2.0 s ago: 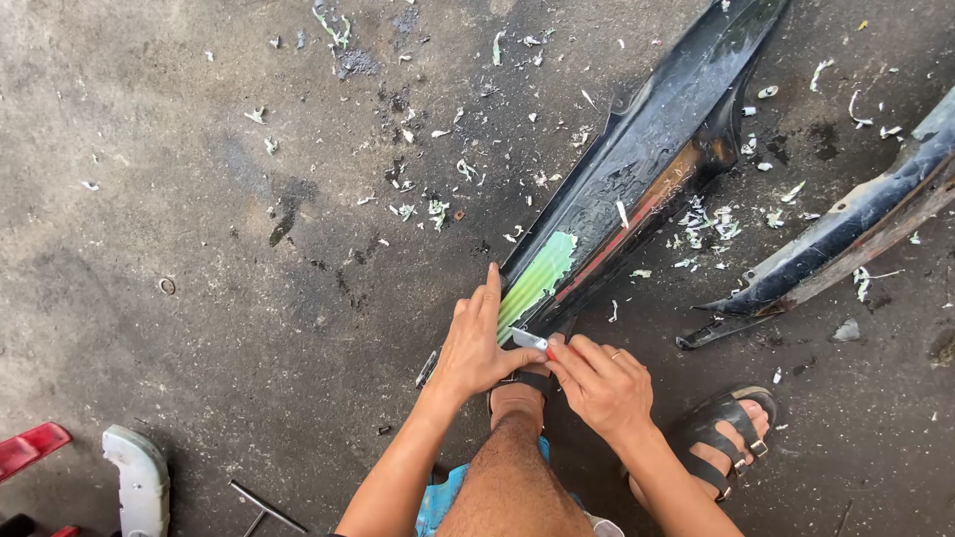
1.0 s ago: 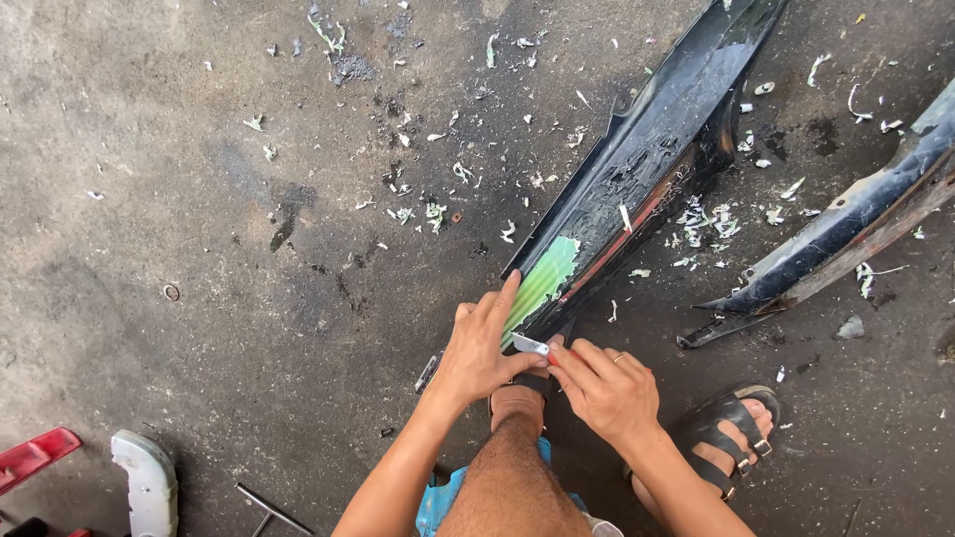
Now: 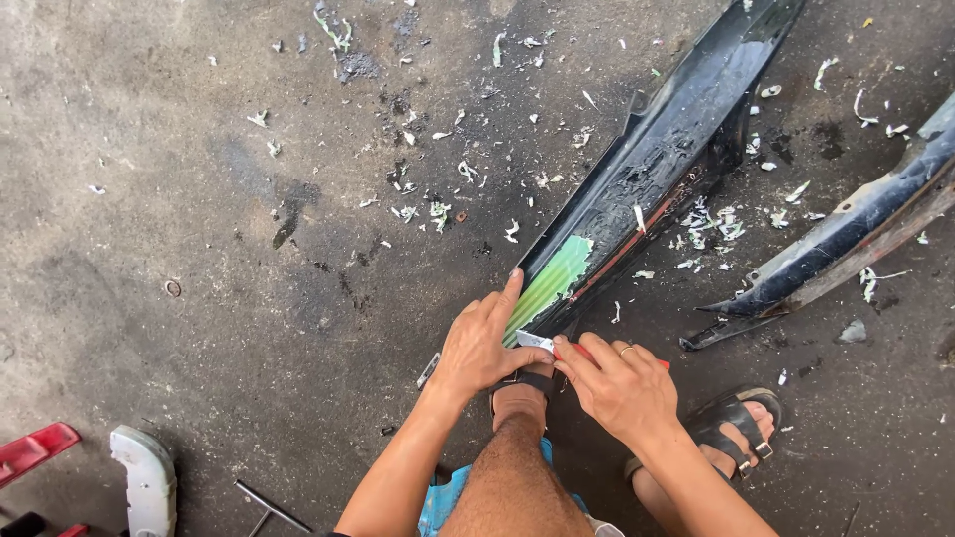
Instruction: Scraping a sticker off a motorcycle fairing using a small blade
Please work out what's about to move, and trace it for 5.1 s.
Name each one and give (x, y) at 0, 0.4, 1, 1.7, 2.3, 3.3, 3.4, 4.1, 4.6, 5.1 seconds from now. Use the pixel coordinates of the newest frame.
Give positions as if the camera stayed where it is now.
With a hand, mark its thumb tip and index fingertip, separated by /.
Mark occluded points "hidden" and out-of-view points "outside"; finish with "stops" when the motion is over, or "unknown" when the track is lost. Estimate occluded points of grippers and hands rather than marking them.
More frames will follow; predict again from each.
black motorcycle fairing with green sticker: (645, 182) (642, 185) (644, 185) (641, 187) (644, 194) (639, 191) (640, 191) (636, 200) (637, 196) (640, 192)
red utility knife: (575, 351) (565, 340) (570, 339) (589, 316) (563, 353) (578, 329) (580, 328) (580, 343) (589, 325) (589, 317)
left hand: (547, 362)/(516, 273) (548, 351)/(505, 265) (552, 349)/(509, 265) (574, 322)/(515, 311) (544, 365)/(521, 265) (568, 334)/(512, 253) (569, 330)/(511, 257) (563, 356)/(517, 248) (575, 331)/(513, 252) (579, 322)/(508, 273)
right hand: (564, 359)/(562, 336) (559, 347)/(559, 335) (564, 351)/(561, 330) (584, 323)/(593, 306) (567, 366)/(564, 342) (575, 338)/(580, 324) (576, 337)/(582, 323) (574, 350)/(574, 328) (583, 335)/(585, 319) (584, 325)/(592, 309)

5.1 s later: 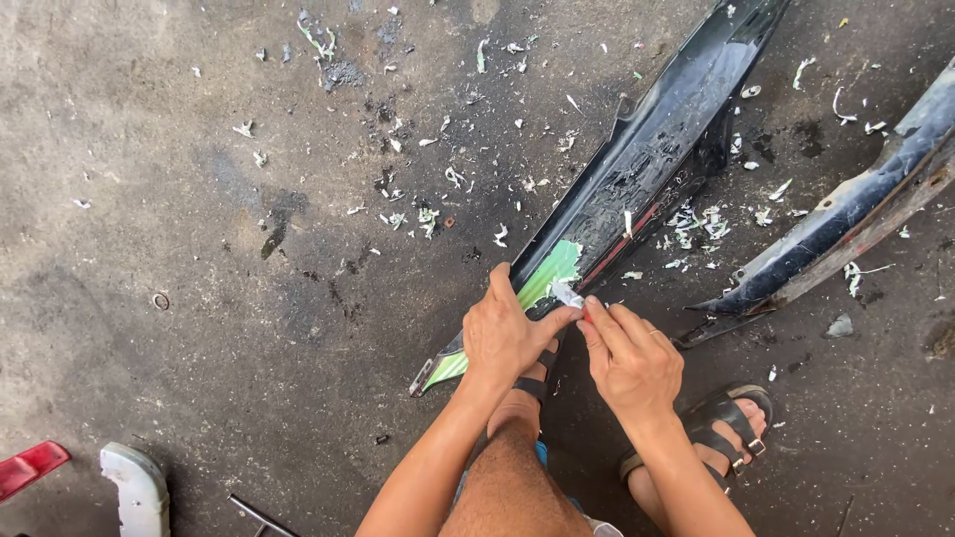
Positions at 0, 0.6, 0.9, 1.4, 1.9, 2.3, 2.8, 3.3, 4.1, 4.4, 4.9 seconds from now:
black motorcycle fairing with green sticker: (633, 186) (633, 183) (641, 187) (641, 188) (639, 188) (641, 189) (648, 194) (657, 200) (640, 212) (632, 214) (633, 216)
red utility knife: (586, 312) (578, 318) (604, 306) (579, 323) (582, 318) (581, 321) (607, 311) (688, 291) (584, 342) (584, 335) (580, 324)
left hand: (576, 317)/(504, 271) (571, 325)/(501, 264) (570, 305)/(503, 268) (573, 333)/(506, 266) (576, 330)/(503, 272) (579, 331)/(506, 272) (572, 327)/(508, 270) (543, 355)/(523, 264) (548, 363)/(513, 264) (551, 350)/(510, 257) (554, 337)/(512, 265)
right hand: (582, 320)/(589, 303) (576, 328)/(579, 311) (607, 315)/(612, 294) (579, 336)/(578, 320) (581, 333)/(582, 316) (579, 334)/(582, 319) (604, 317)/(607, 304) (680, 293)/(694, 272) (576, 350)/(570, 329) (571, 343)/(566, 325) (566, 334)/(563, 317)

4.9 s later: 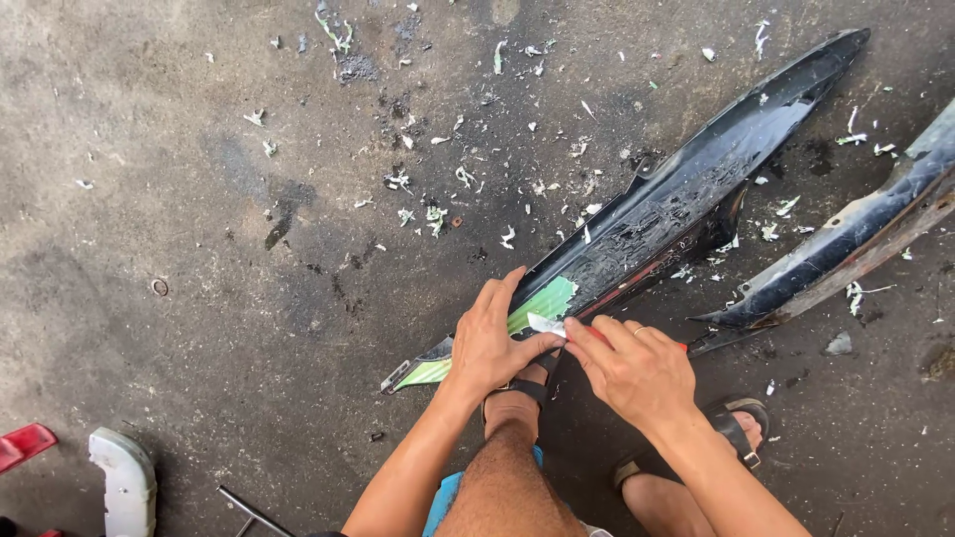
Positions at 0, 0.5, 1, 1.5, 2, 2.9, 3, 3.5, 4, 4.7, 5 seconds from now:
left hand: (559, 344)/(520, 269) (558, 348)/(518, 266) (568, 342)/(521, 267) (572, 329)/(511, 287) (576, 338)/(519, 258) (574, 343)/(538, 254) (575, 341)/(537, 254) (574, 352)/(539, 262) (577, 334)/(520, 272) (567, 349)/(527, 266) (568, 356)/(546, 249)
right hand: (572, 343)/(570, 325) (571, 349)/(569, 330) (579, 346)/(580, 328) (585, 338)/(592, 319) (584, 343)/(592, 323) (579, 345)/(586, 336) (582, 347)/(589, 335) (584, 352)/(585, 328) (591, 341)/(596, 321) (583, 357)/(584, 332) (584, 362)/(579, 338)

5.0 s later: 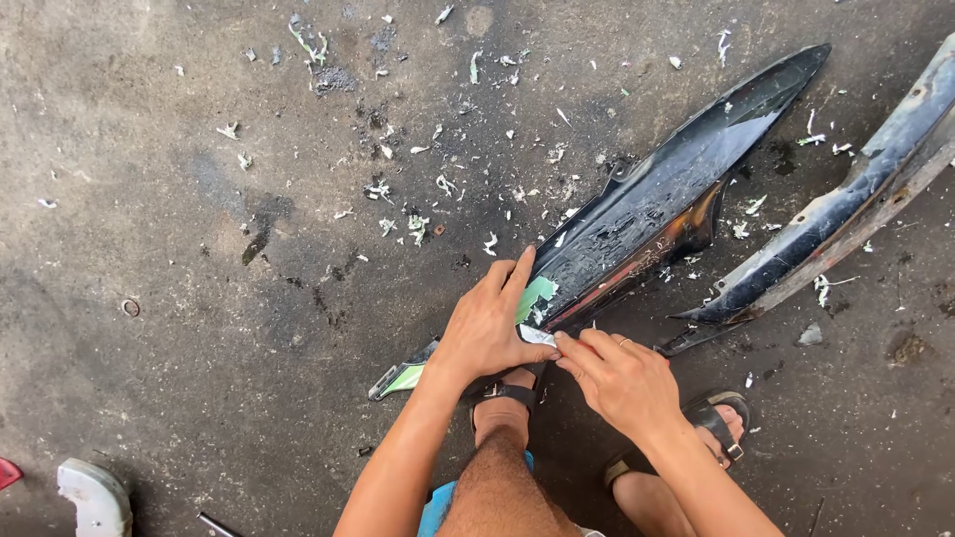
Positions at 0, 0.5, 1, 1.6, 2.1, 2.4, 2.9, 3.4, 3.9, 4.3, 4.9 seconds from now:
red utility knife: (564, 345) (578, 333) (569, 339) (579, 336) (579, 341) (578, 336) (595, 322) (572, 351) (573, 340) (576, 327) (565, 343)
left hand: (553, 355)/(527, 250) (569, 344)/(526, 248) (554, 348)/(523, 258) (571, 342)/(528, 259) (572, 350)/(532, 258) (574, 344)/(525, 257) (583, 324)/(518, 275) (555, 364)/(528, 260) (558, 350)/(526, 264) (563, 334)/(525, 266) (556, 355)/(522, 265)
right hand: (570, 360)/(563, 336) (575, 346)/(578, 334) (569, 350)/(570, 328) (579, 345)/(584, 328) (582, 355)/(584, 334) (580, 349)/(585, 329) (597, 331)/(601, 313) (574, 363)/(568, 340) (566, 352)/(567, 338) (572, 339)/(576, 328) (568, 357)/(570, 333)

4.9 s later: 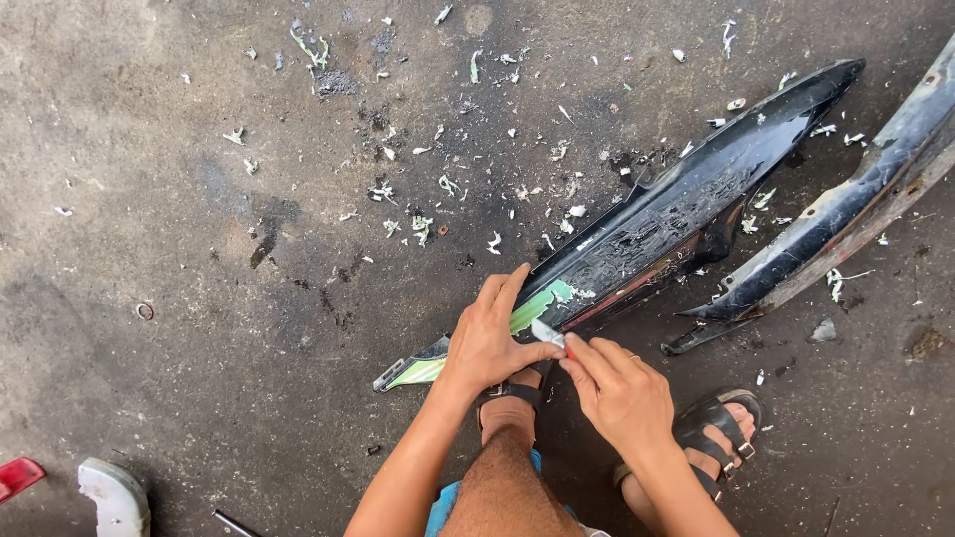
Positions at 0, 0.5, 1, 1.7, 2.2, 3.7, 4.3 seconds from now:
black motorcycle fairing with green sticker: (637, 237) (639, 238) (639, 237) (639, 231) (633, 231) (619, 178) (679, 174)
red utility knife: (569, 345) (571, 338) (572, 334) (583, 332) (689, 327) (704, 271) (618, 296)
left hand: (559, 357)/(524, 267) (561, 349)/(527, 272) (562, 342)/(525, 276) (575, 324)/(510, 314) (549, 341)/(504, 262) (543, 274)/(512, 202) (568, 302)/(536, 212)
right hand: (571, 359)/(573, 335) (572, 353)/(567, 328) (575, 346)/(575, 325) (578, 333)/(588, 316) (671, 327)/(686, 290) (676, 295)/(696, 278) (610, 306)/(613, 286)

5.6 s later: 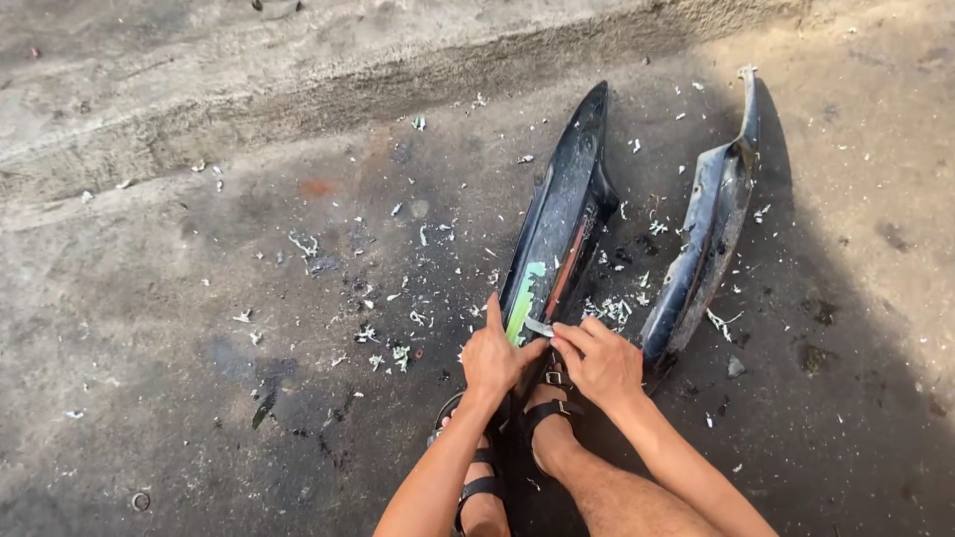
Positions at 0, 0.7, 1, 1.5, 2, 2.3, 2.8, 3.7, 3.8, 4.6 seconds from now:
black motorcycle fairing with green sticker: (549, 251) (551, 248) (550, 244) (554, 244) (555, 246) (556, 254) (552, 267) (563, 290) (563, 291) (558, 299)
red utility knife: (558, 334) (594, 279) (570, 309) (558, 336) (557, 330) (559, 337) (563, 326) (569, 349) (571, 344) (557, 364)
left hand: (545, 346)/(491, 298) (546, 349)/(494, 297) (545, 346)/(493, 295) (546, 345)/(494, 293) (548, 350)/(495, 296) (544, 359)/(494, 302) (537, 367)/(494, 307) (522, 379)/(482, 318) (524, 377)/(485, 319) (529, 381)/(491, 322)
right hand: (556, 341)/(555, 333) (594, 288)/(596, 280) (566, 317)/(569, 308) (557, 342)/(557, 335) (555, 332)/(550, 325) (557, 343)/(555, 333) (561, 336)/(562, 327) (571, 353)/(558, 337) (576, 349)/(556, 333) (578, 388)/(551, 349)

